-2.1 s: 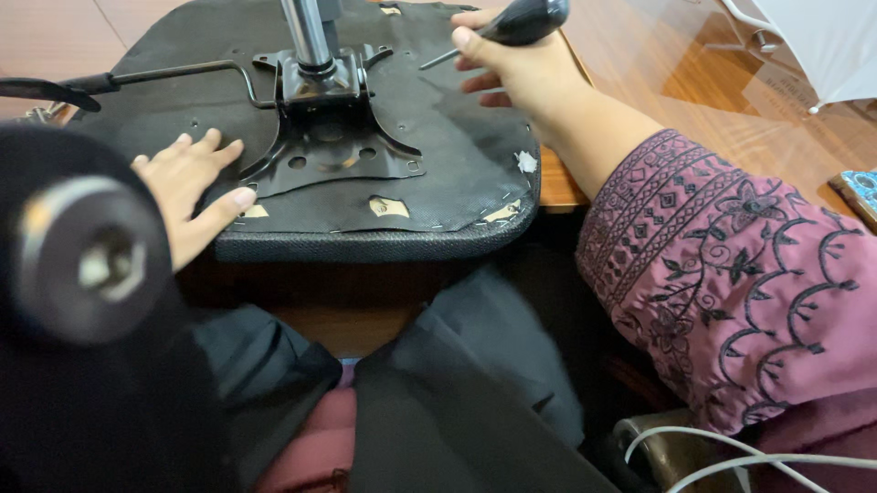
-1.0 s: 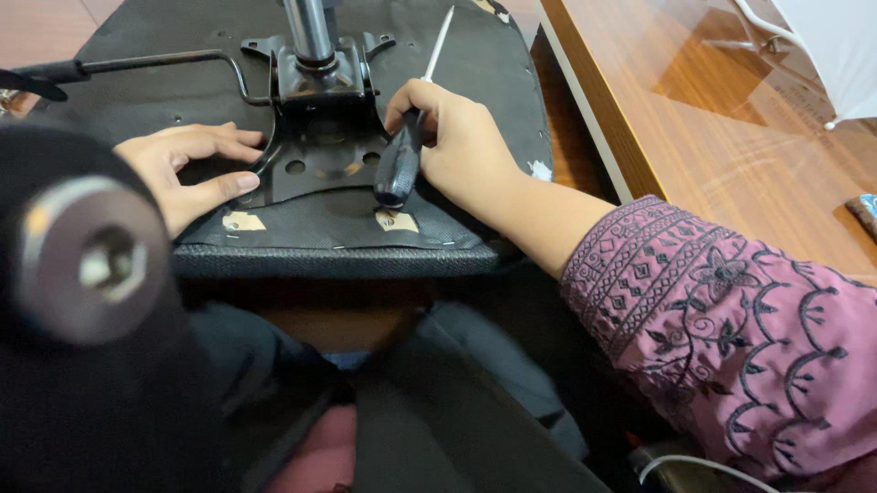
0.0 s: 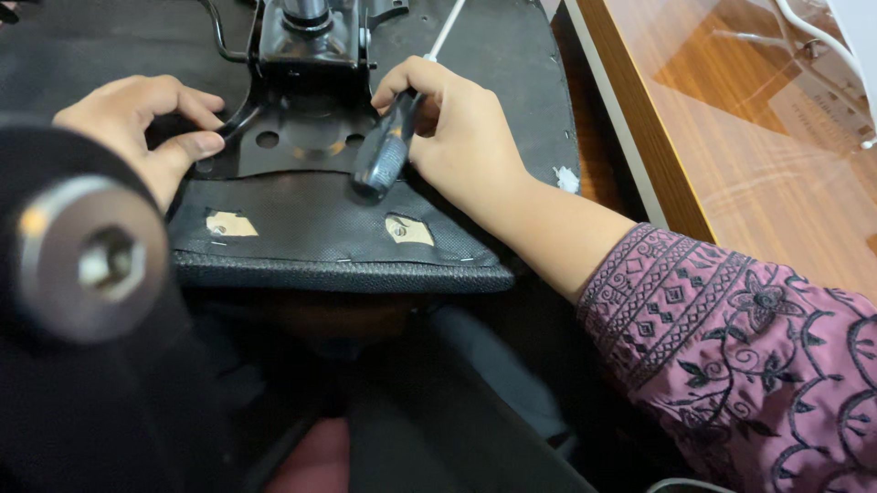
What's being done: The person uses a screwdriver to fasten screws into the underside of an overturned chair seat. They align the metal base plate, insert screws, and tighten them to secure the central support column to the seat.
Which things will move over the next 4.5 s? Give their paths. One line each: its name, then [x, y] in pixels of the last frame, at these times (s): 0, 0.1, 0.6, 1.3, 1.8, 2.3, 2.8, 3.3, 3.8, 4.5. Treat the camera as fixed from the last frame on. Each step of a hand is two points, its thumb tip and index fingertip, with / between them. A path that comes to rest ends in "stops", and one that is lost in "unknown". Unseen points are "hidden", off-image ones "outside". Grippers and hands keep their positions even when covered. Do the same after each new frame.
black-handled screwdriver: [404, 110] [402, 107] [399, 103] [395, 111] [405, 103] [404, 88] [408, 93] [404, 95] [394, 94] [381, 85]
metal base plate with support column: [310, 77] [310, 75] [312, 75] [311, 76] [308, 73] [292, 73] [297, 76] [301, 68] [299, 52] [291, 37]
black chair seat: [302, 110] [302, 110] [302, 110] [302, 110] [302, 110] [302, 110] [305, 119] [310, 106] [311, 92] [323, 82]
left hand: [218, 136]/[209, 123] [216, 133]/[209, 121] [215, 129]/[212, 114] [217, 131]/[216, 116] [220, 134]/[213, 123] [219, 154]/[208, 143] [221, 166]/[211, 141] [220, 152]/[221, 122] [210, 136]/[212, 95] [182, 97]/[190, 68]
right hand: [396, 139]/[385, 107] [383, 136]/[380, 104] [381, 131]/[387, 103] [389, 134]/[387, 102] [385, 126]/[391, 97] [392, 109]/[389, 87] [393, 113]/[393, 90] [405, 121]/[389, 95] [385, 120]/[383, 92] [369, 125]/[367, 88]

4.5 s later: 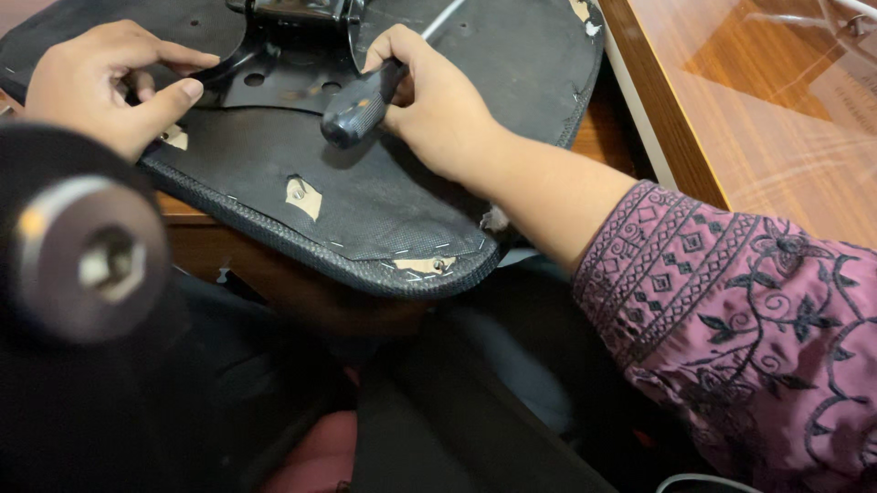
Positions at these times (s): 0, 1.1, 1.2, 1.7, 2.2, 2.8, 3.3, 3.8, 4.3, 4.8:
black-handled screwdriver: [386, 75] [395, 66] [394, 63] [393, 55] [390, 53] [381, 72] [384, 54] [380, 58] [359, 55] outside
small metal screw: hidden hidden hidden hidden hidden hidden hidden [236, 149] [293, 172] [285, 155]
left hand: [197, 92]/[204, 64] [190, 81]/[181, 74] [190, 82]/[181, 74] [200, 94]/[192, 85] [185, 100]/[180, 92] [143, 105]/[143, 101] [166, 118]/[168, 110] [219, 137]/[224, 126] [291, 179]/[280, 162] [294, 165]/[265, 154]
right hand: [376, 116]/[373, 78] [378, 96]/[386, 68] [376, 100]/[385, 68] [373, 108]/[383, 56] [380, 97]/[386, 47] [367, 117]/[374, 56] [361, 80]/[367, 33] [352, 78]/[348, 22] [359, 75]/[335, 32] outside

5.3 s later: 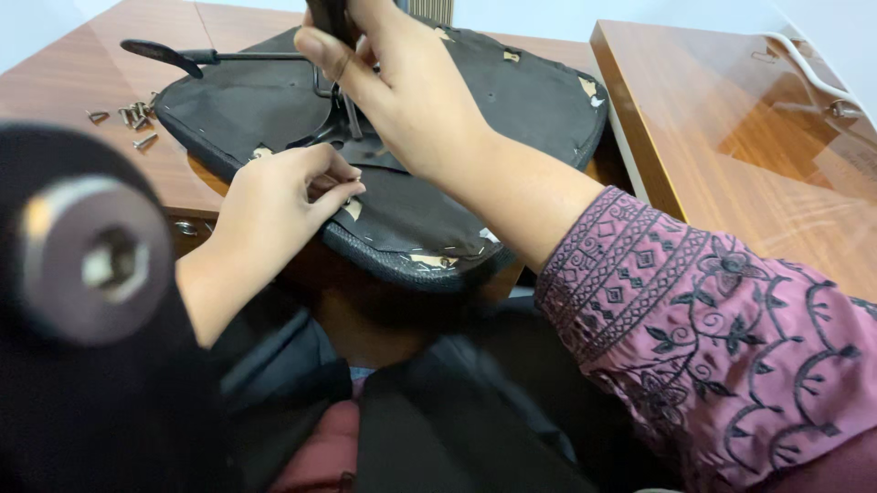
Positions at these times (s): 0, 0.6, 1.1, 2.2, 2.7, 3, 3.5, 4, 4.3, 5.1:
black-handled screwdriver: [336, 44] [352, 48] [410, 31] [458, 67] [444, 120] [442, 117] [438, 84] [424, 80] [426, 88] [432, 109]
metal base plate with support column: [351, 107] [351, 107] [351, 107] [351, 107] [371, 110] stops
small metal screw: [355, 175] [343, 187] [338, 191] [306, 159] [272, 141] [278, 151] [325, 183] [340, 184] [346, 193] [340, 187]
left hand: [357, 189]/[345, 178] [346, 174]/[338, 173] [339, 185]/[337, 174] [311, 167]/[307, 154] [283, 144]/[277, 140] [281, 148]/[276, 146] [323, 178]/[322, 167] [339, 189]/[331, 172] [351, 188]/[336, 180] [339, 187]/[343, 168]
right hand: [305, 46]/[323, 17] [327, 52]/[342, 43] [393, 8]/[404, 6] [440, 41]/[438, 59] [423, 98]/[429, 118] [425, 106]/[429, 123] [424, 56]/[426, 98] [412, 44]/[413, 86] [418, 53]/[417, 93] [427, 75]/[419, 111]

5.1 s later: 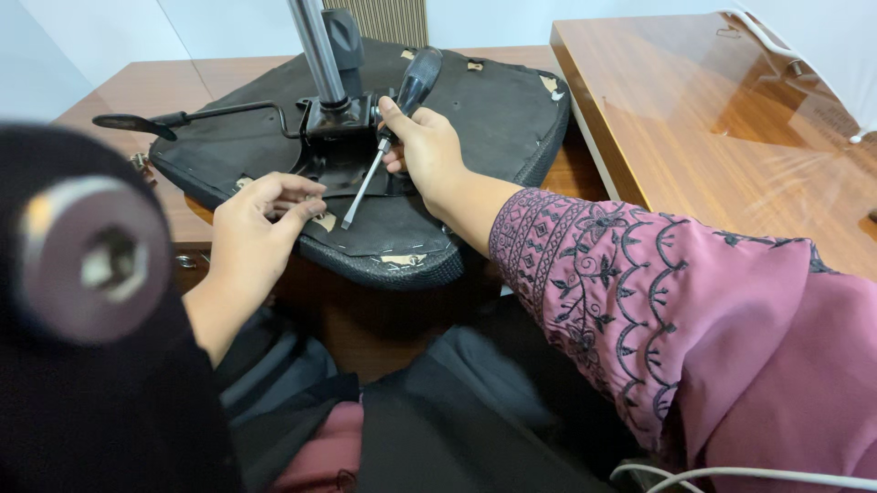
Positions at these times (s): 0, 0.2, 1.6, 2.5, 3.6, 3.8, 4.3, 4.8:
black-handled screwdriver: [393, 129] [393, 128] [398, 127] [395, 130] [350, 105] stops
metal base plate with support column: [341, 137] [342, 136] [346, 134] [337, 139] [319, 126] stops
right hand: [384, 100]/[383, 132] [385, 100]/[386, 132] [391, 100]/[388, 133] [387, 103]/[388, 133] [360, 91]/[358, 95] [343, 96]/[342, 97] [348, 88]/[349, 89] [326, 114]/[338, 100]

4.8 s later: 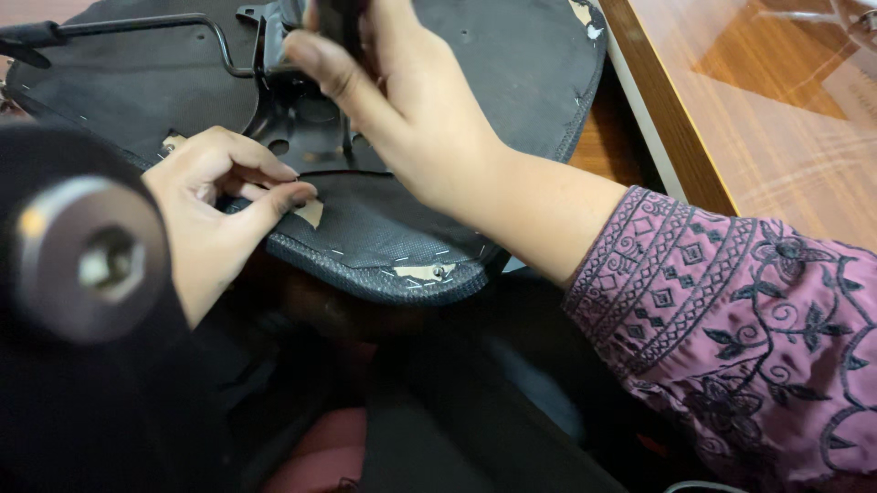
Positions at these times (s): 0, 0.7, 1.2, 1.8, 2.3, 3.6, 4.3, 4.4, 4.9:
black-handled screwdriver: [343, 41] [325, 75] [371, 109] [344, 146] [372, 134] stops
small metal screw: [299, 189] [287, 191] [288, 192] [291, 190] [287, 190] [283, 200] hidden hidden hidden
left hand: [306, 191]/[289, 177] [303, 194]/[295, 177] [309, 199]/[299, 175] [289, 198]/[291, 170] [276, 189]/[263, 162] [299, 207]/[272, 165] [300, 206]/[269, 145] [297, 209]/[272, 149] [282, 206]/[272, 146]
right hand: [317, 58]/[331, 31] [315, 111]/[338, 54] [361, 127]/[383, 88] [305, 162]/[312, 129] [294, 197]/[286, 175] [284, 197]/[300, 179] [293, 194]/[279, 184] [290, 196]/[278, 184] [296, 213]/[282, 202]

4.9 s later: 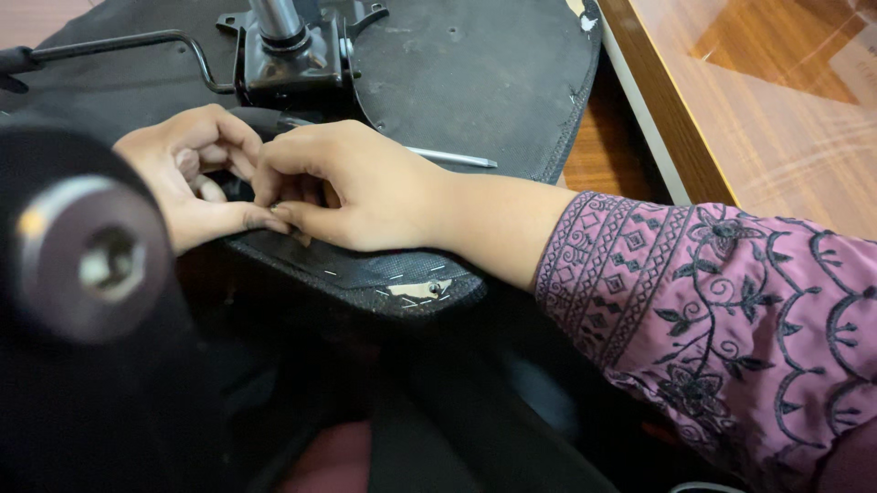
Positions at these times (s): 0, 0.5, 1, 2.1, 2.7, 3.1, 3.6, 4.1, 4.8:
left hand: [275, 214]/[263, 157] [294, 229]/[275, 163] [287, 220]/[273, 167] [275, 234]/[257, 178] [275, 229]/[263, 178] [282, 240]/[281, 165] [273, 235]/[287, 160] [271, 240]/[288, 166] [273, 232]/[287, 168]
right hand: [286, 220]/[272, 210] [287, 224]/[274, 207] [280, 221]/[275, 202] [248, 225]/[261, 203] [283, 86]/[287, 73] [291, 96]/[292, 87] [292, 103]/[296, 96] stops

